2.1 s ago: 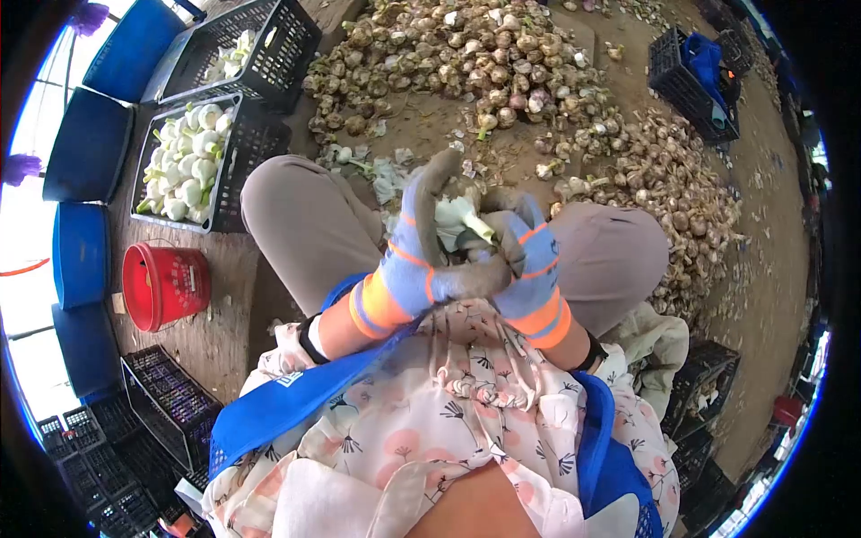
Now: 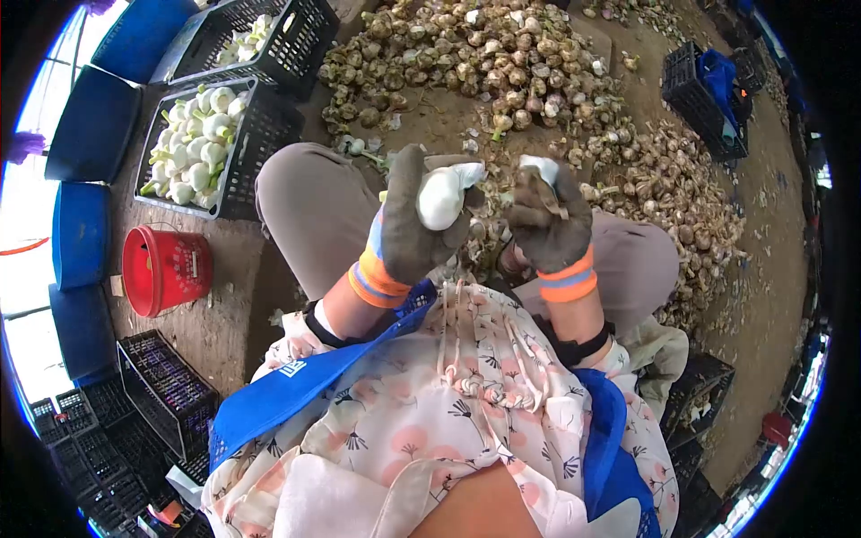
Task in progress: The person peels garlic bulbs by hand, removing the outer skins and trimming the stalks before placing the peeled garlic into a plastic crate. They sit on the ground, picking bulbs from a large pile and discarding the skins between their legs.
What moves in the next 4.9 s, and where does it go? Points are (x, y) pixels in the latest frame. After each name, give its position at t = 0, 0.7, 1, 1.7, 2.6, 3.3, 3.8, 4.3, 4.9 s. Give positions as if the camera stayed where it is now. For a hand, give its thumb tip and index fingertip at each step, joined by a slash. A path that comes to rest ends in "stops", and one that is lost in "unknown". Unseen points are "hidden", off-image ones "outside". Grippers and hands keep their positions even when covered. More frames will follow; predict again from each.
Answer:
garlic bulb: (440, 198) (374, 124) outside hidden hidden hidden hidden hidden hidden
garlic bulb with green stalk: (558, 174) (558, 174) (558, 174) (558, 174) (445, 194) (457, 194) (469, 212) (449, 194) (473, 222)
left hand: (439, 186)/(460, 161) (356, 94)/(397, 77) (257, 5)/outside (466, 42)/(455, 45) (460, 193)/(495, 188) (521, 241)/(515, 194) (515, 272)/(532, 212) (493, 253)/(483, 181) (497, 286)/(497, 196)
right hand: (550, 186)/(531, 191) (492, 160)/(479, 165) (456, 196)/(455, 194) (546, 145)/(540, 148) (540, 206)/(535, 188) (539, 231)/(533, 210) (552, 223)/(555, 198) (544, 213)/(540, 184) (543, 215)/(543, 199)

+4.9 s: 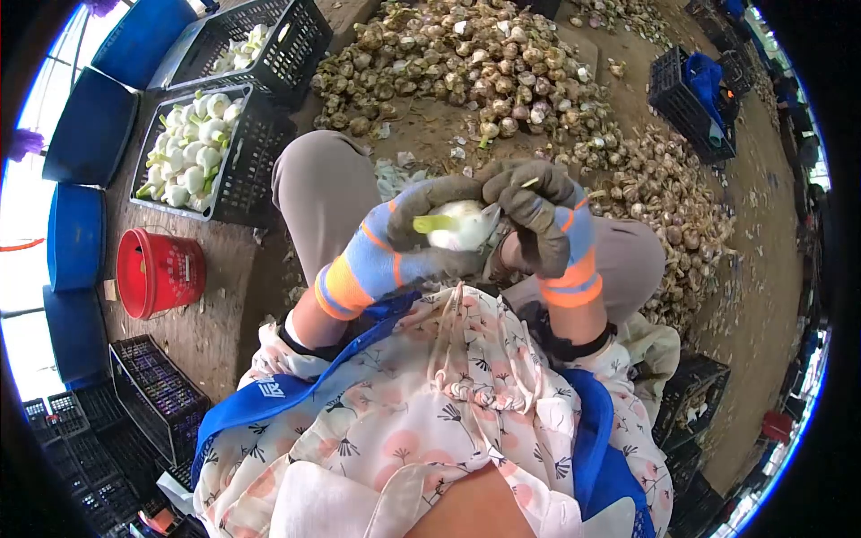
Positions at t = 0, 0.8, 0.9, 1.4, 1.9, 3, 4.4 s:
garlic bulb with green stalk: (460, 226) (449, 226) (440, 227) (441, 226) (436, 234) (436, 223) (417, 196)
left hand: (473, 268)/(471, 184) (395, 167)/(454, 172) (381, 152)/(447, 177) (388, 173)/(442, 175) (374, 180)/(446, 173) (472, 253)/(435, 166) (444, 182)/(447, 170)
right hand: (515, 200)/(514, 185) (439, 231)/(423, 195) (463, 219)/(441, 196) (476, 218)/(463, 201) (447, 227)/(433, 214) (466, 198)/(460, 180) (460, 240)/(450, 214)

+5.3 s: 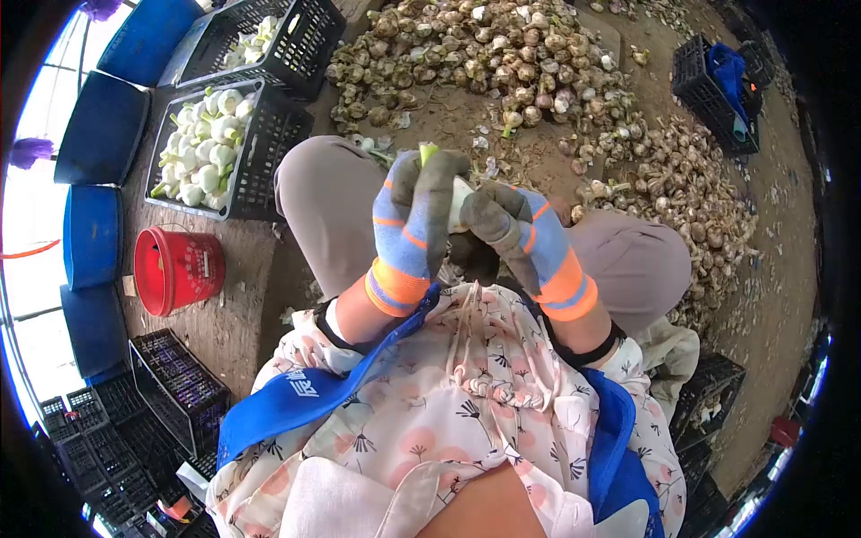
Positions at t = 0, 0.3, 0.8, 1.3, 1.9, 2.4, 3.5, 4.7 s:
garlic bulb with green stalk: (455, 203) (451, 196) (437, 202) (437, 208) (426, 175) (310, 22) hidden hidden
garlic bulb with green stalk: hidden hidden hidden hidden hidden hidden (504, 93) (511, 218)
left hand: (436, 156)/(461, 164) (434, 158)/(457, 152) (418, 164)/(452, 158) (409, 162)/(456, 165) (421, 146)/(441, 118) (337, 62)/(344, 45) (498, 128)/(490, 62) (516, 249)/(515, 182)
right hand: (480, 215)/(458, 219) (479, 230)/(459, 223) (486, 206)/(465, 196) (476, 196)/(451, 193) (480, 195)/(472, 156) (496, 151)/(485, 154) (544, 80)/(529, 89) (546, 241)/(546, 226)

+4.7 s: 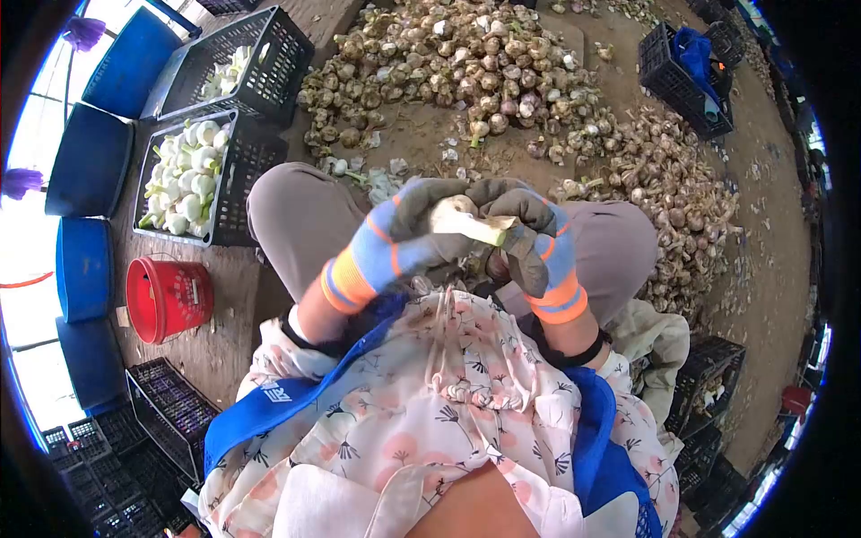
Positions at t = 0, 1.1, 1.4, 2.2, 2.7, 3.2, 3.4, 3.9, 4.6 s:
garlic bulb with green stalk: (455, 218) (403, 198) (428, 222) (414, 198) (396, 172) (348, 116) (247, 31) hidden hidden
left hand: (460, 246)/(459, 184) (360, 151)/(436, 174) (406, 200)/(439, 177) (388, 169)/(418, 169) (392, 160)/(409, 123) (311, 124)/(338, 101) (246, 72)/(273, 56) (331, 15)/(361, 26) (358, 43)/(366, 31)
right hand: (491, 236)/(489, 222) (502, 210)/(487, 199) (438, 227)/(435, 209) (430, 232)/(438, 220) (458, 182)/(458, 160) (453, 164)/(444, 164) (451, 197)/(457, 197) (570, 201)/(571, 212) (505, 155)/(515, 155)

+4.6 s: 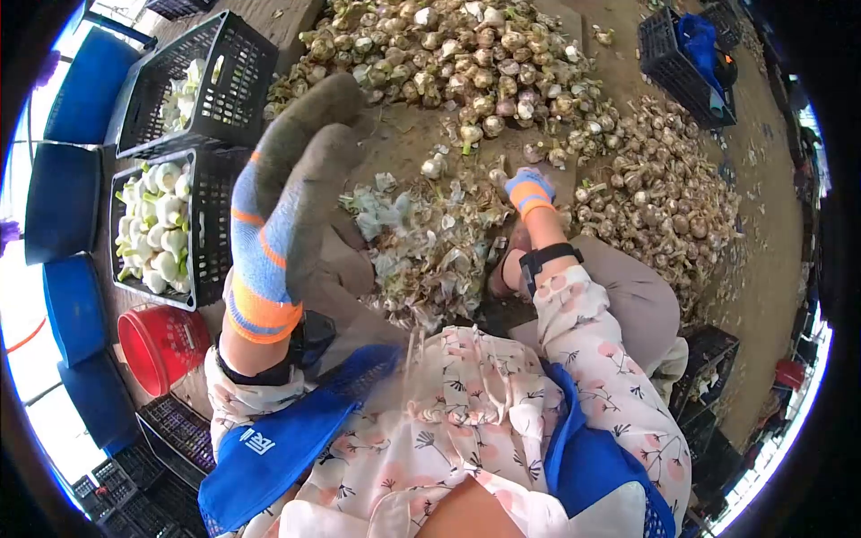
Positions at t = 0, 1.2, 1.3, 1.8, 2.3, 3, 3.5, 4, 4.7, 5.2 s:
garlic bulb with pale stalk: (433, 167) (410, 264) (427, 326) (467, 367) (446, 367) (397, 346) (418, 377) (430, 379) (374, 319) (137, 127)
left hand: (326, 131)/(336, 86) (405, 252)/(422, 223) (422, 302)/(429, 259) (451, 379)/(483, 316) (455, 382)/(457, 304) (329, 282)/(432, 264) (405, 359)/(434, 280) (436, 367)/(443, 305) (377, 291)/(384, 222) (150, 125)/(183, 98)
right hand: (507, 175)/(517, 171) (478, 300)/(466, 236) (508, 308)/(490, 261) (499, 337)/(487, 323) (504, 350)/(497, 333) (507, 282)/(500, 258) (457, 366)/(452, 327) (474, 354)/(475, 338) (469, 298)/(468, 248) (687, 294)/(674, 272)

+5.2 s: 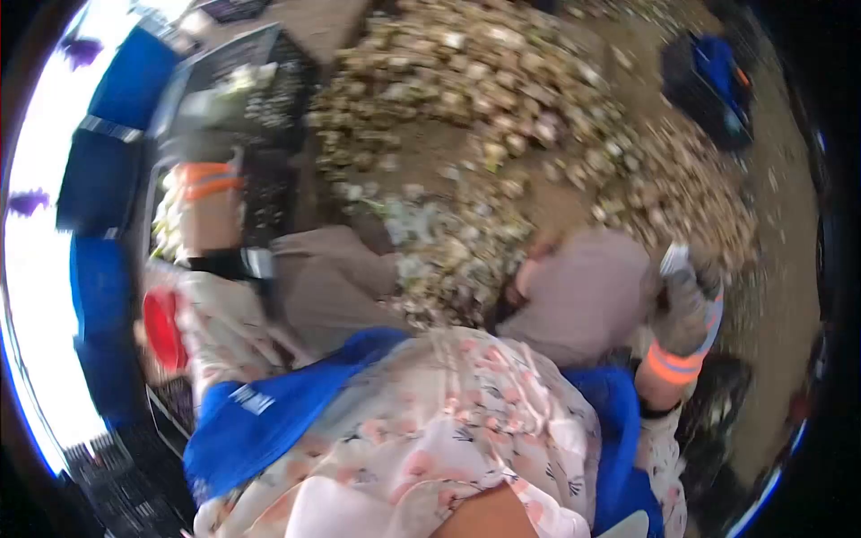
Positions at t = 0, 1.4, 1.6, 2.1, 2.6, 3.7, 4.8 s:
garlic bulb with green stalk: hidden (588, 157) (557, 233) (452, 313) (464, 292) (429, 299) (419, 267)
left hand: (213, 112)/(243, 93) (565, 112)/(582, 137) (543, 191)/(565, 198) (425, 257)/(490, 270) (456, 269)/(487, 295) (392, 300)/(445, 248) (395, 240)/(417, 217)
right hand: (669, 272)/(658, 254) (652, 184)/(635, 164) (588, 247)/(581, 211) (486, 317)/(490, 286) (496, 302)/(506, 281) (470, 304)/(470, 280) (434, 295)/(434, 283)

